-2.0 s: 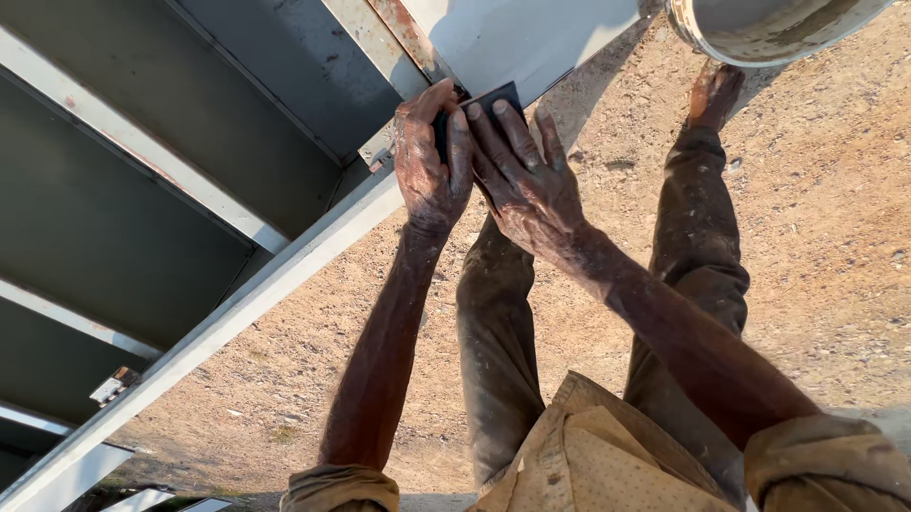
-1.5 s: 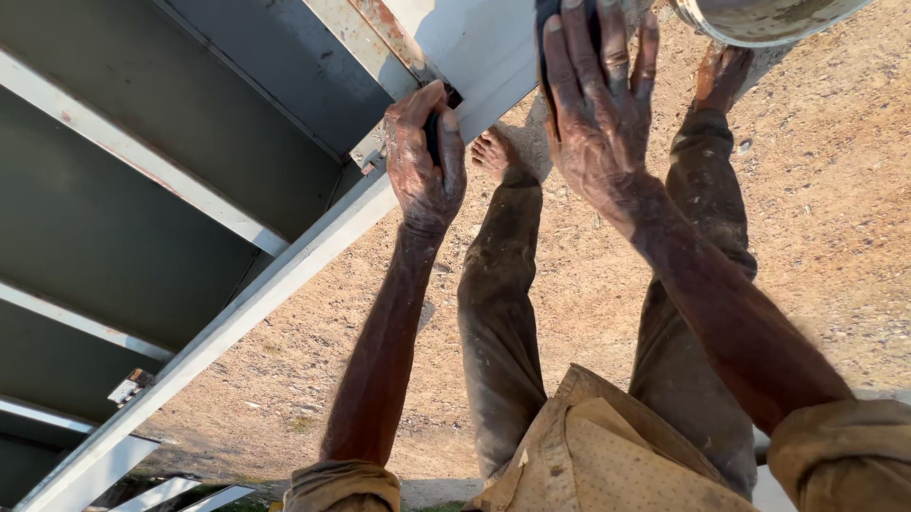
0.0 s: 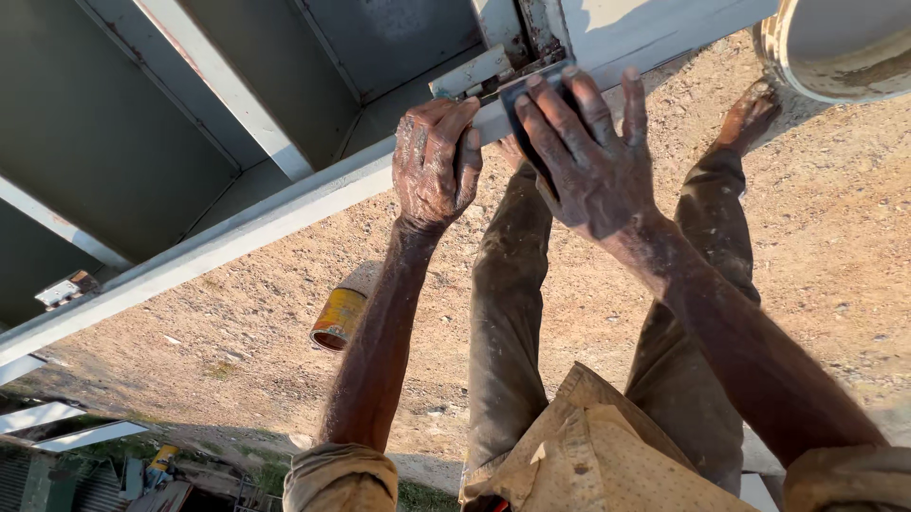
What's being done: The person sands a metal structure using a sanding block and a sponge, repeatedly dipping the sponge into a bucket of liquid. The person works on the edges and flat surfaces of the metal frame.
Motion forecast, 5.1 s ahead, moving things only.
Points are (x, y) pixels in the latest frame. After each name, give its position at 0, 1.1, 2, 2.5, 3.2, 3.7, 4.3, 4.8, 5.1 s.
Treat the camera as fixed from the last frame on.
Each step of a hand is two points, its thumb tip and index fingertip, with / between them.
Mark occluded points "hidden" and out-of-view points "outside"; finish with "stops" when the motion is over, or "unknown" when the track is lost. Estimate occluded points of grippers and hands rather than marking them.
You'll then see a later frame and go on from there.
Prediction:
black sanding block: (538, 111) (538, 95) (806, 28) (729, 22) (749, 25) (855, 64) (814, 209) (800, 54) (839, 31)
dark green sponge: hidden hidden hidden hidden hidden (507, 91) (620, 138) (682, 163) (690, 200)
left hand: (478, 124)/(475, 101) (482, 123)/(473, 90) (485, 126)/(482, 98) (489, 119)/(488, 91) (484, 120)/(485, 98) (509, 130)/(495, 100) (710, 13)/outside (673, 145)/(677, 125) (675, 169)/(690, 164)
right hand: (543, 150)/(545, 98) (540, 151)/(530, 94) (740, 109)/(760, 37) (635, 100)/(644, 54) (657, 100)/(673, 44) (834, 125)/(844, 71) (805, 204)/(807, 169) (829, 66)/(822, 58) (811, 48)/(817, 30)

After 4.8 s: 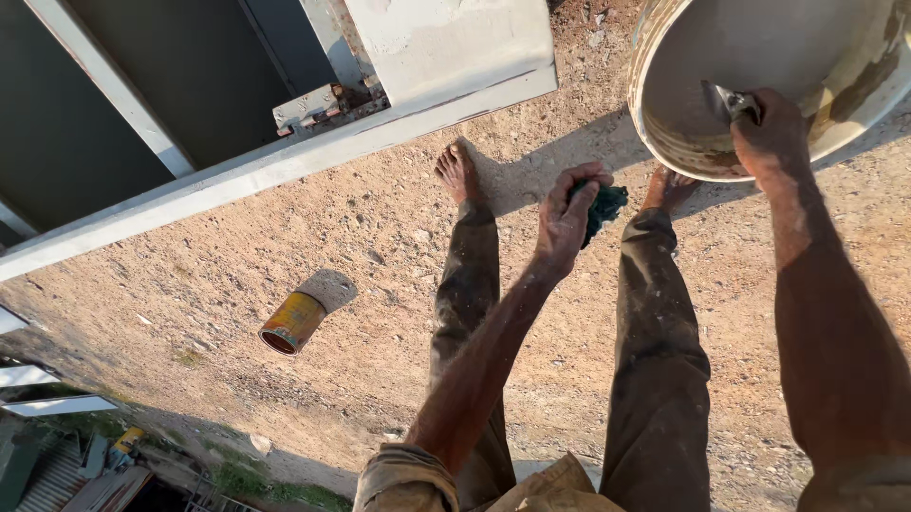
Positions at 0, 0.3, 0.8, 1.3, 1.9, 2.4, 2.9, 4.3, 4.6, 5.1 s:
black sanding block: (733, 104) (766, 85) (618, 205) (687, 135) (619, 184) (658, 192) (631, 223) (505, 95) (431, 139) (552, 90)
dark green sponge: (602, 205) (607, 241) (594, 227) (657, 127) (596, 171) (478, 116) (457, 12) hidden hidden hidden
left hand: (593, 187)/(600, 168) (592, 211)/(610, 206) (614, 232)/(604, 221) (668, 134)/(660, 125) (618, 175)/(607, 167) (499, 113)/(484, 89) (454, 82)/(468, 42) (365, 167)/(345, 157) (366, 170)/(344, 150) (363, 169)/(350, 155)
right hand: (759, 118)/(754, 108) (739, 99)/(746, 82) (620, 219)/(620, 222) (687, 153)/(689, 139) (635, 177)/(636, 161) (649, 206)/(647, 186) (644, 236)/(651, 227) (456, 159)/(449, 119) (436, 175)/(431, 137) (460, 152)/(462, 106)

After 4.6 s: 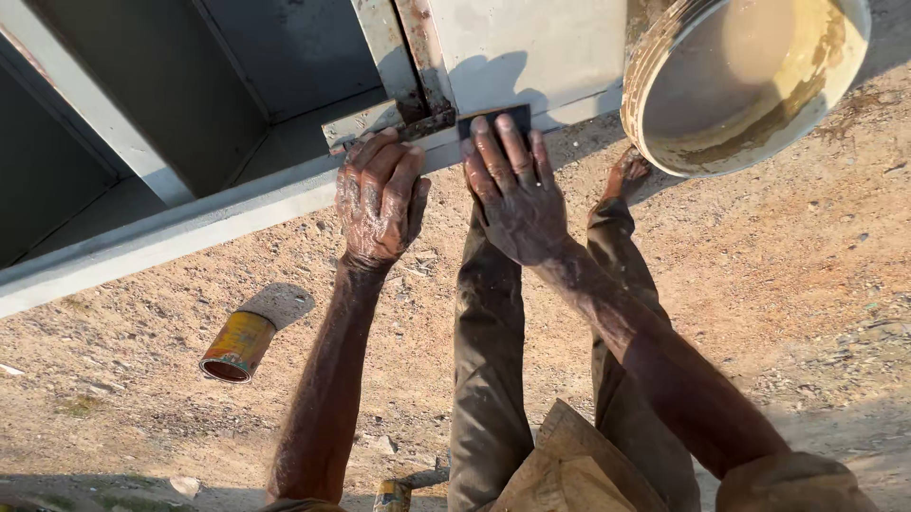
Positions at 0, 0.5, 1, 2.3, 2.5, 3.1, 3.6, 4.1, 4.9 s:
black sanding block: (494, 131) (646, 75) (729, 126) (809, 47) (831, 145) (653, 88) (578, 63) (528, 110) (399, 127)
dark green sponge: hidden hidden hidden hidden (697, 169) (613, 162) (577, 115) (537, 199) (386, 166)
left hand: (432, 168)/(422, 145) (427, 166)/(424, 150) (474, 143)/(467, 120) (750, 84)/(737, 82) (671, 153)/(668, 145) (604, 151)/(610, 148) (584, 100)/(589, 102) (526, 189)/(533, 181) (373, 166)/(370, 161)
right hand: (495, 170)/(499, 128) (527, 144)/(540, 92) (690, 150)/(724, 103) (860, 34)/outside (873, 121)/(856, 69) (653, 87)/(650, 65) (591, 84)/(593, 51) (514, 133)/(509, 83) (424, 151)/(370, 139)

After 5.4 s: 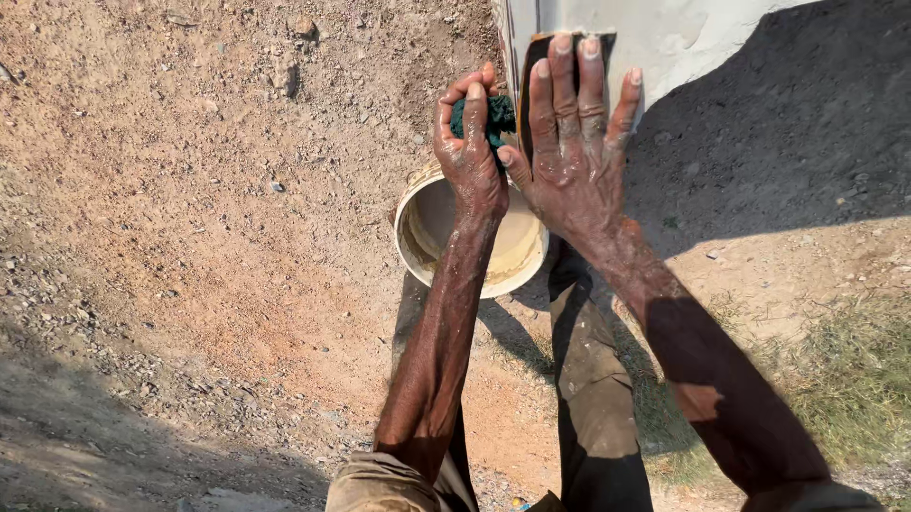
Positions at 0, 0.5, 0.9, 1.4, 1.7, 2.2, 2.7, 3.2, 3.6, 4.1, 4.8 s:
black sanding block: (564, 78) (567, 62) (569, 51) (651, 86) (652, 99) (652, 120) (695, 96) (671, 79) (704, 170) (672, 62) (679, 36)
dark green sponge: (484, 119) (481, 108) (484, 133) (471, 183) (442, 224) (436, 233) (443, 233) (454, 236) (460, 229) (587, 116) outside
left hand: (473, 96)/(477, 82) (487, 89)/(483, 74) (510, 107)/(491, 78) (494, 163)/(485, 143) (463, 211)/(454, 194) (455, 224)/(445, 208) (459, 229)/(452, 216) (473, 233)/(465, 222) (482, 226)/(473, 212) (616, 110)/(632, 70) outside

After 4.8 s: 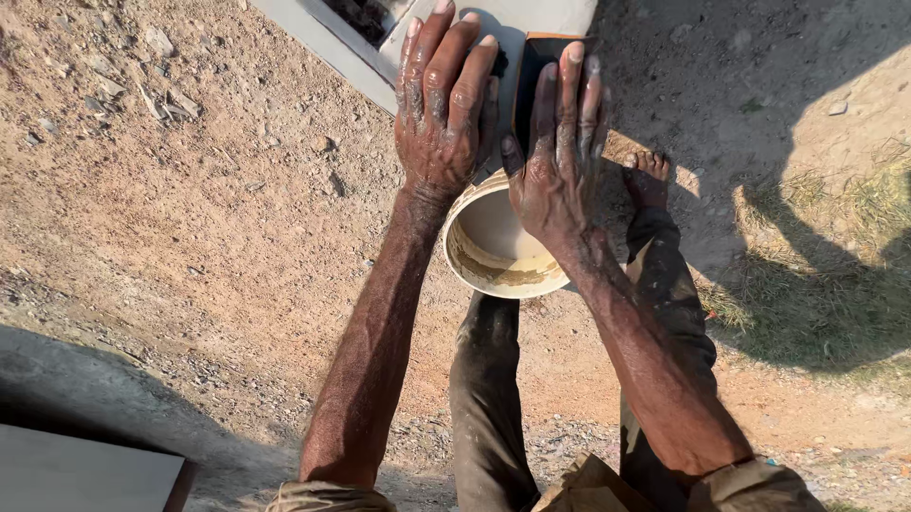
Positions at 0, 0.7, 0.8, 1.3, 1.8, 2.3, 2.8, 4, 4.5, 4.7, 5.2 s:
black sanding block: (544, 78) (542, 26) (556, 50) (557, 49) (560, 48) (585, 15) (572, 12) (563, 27) (549, 58) (519, 164) (541, 247)
dark green sponge: (497, 63) (494, 49) (499, 59) (502, 54) (507, 46) (499, 53) (498, 45) (509, 30) (508, 41) (503, 27) (462, 227)
left hand: (498, 69)/(486, 35) (498, 69)/(487, 35) (500, 67)/(488, 33) (507, 66)/(492, 27) (507, 59)/(495, 19) (501, 63)/(491, 21) (499, 61)/(489, 21) (506, 50)/(499, 7) (503, 48)/(494, 4) (494, 46)/(480, 3) (455, 223)/(438, 209)
right hand: (515, 107)/(561, 41) (523, 99)/(570, 29) (512, 96)/(567, 26) (515, 94)/(566, 23) (526, 100)/(579, 29) (535, 93)/(593, 11) (537, 82)/(593, 14) (517, 104)/(578, 42) (509, 123)/(552, 56) (512, 188)/(522, 133) (559, 249)/(549, 234)

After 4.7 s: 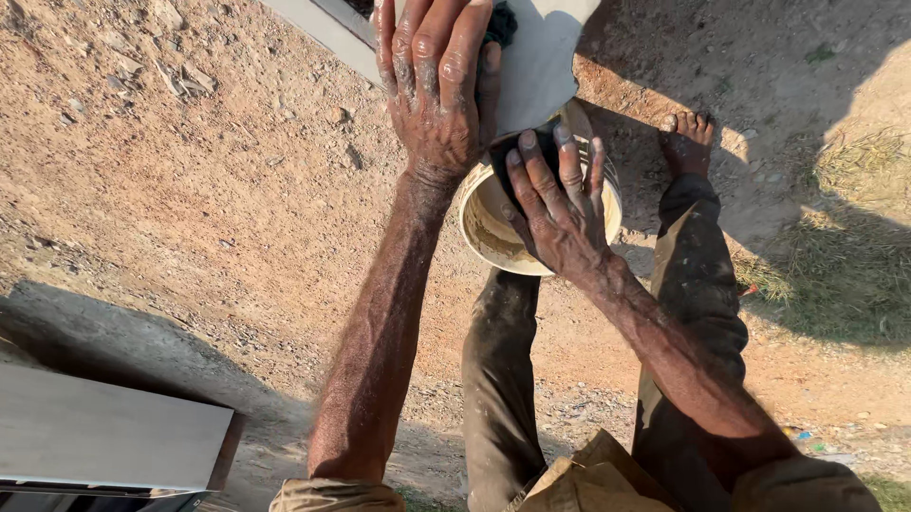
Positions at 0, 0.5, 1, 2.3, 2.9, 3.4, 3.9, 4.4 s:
black sanding block: (524, 159) (554, 234) (551, 236) hidden (327, 32) (377, 17) outside outside
dark green sponge: (500, 24) (464, 228) (532, 235) (306, 115) (308, 121) (321, 123) (312, 130) (322, 130)
left hand: (492, 42)/(473, 2) (457, 223)/(439, 210) (547, 231)/(546, 234) (297, 116)/(280, 105) (301, 119)/(279, 109) (307, 115)/(286, 105) (309, 116)/(282, 109) (327, 100)/(295, 114)
right hand: (517, 184)/(526, 128) (572, 236)/(562, 220) (560, 257)/(573, 229) outside (364, 9)/outside (445, 48)/outside outside outside

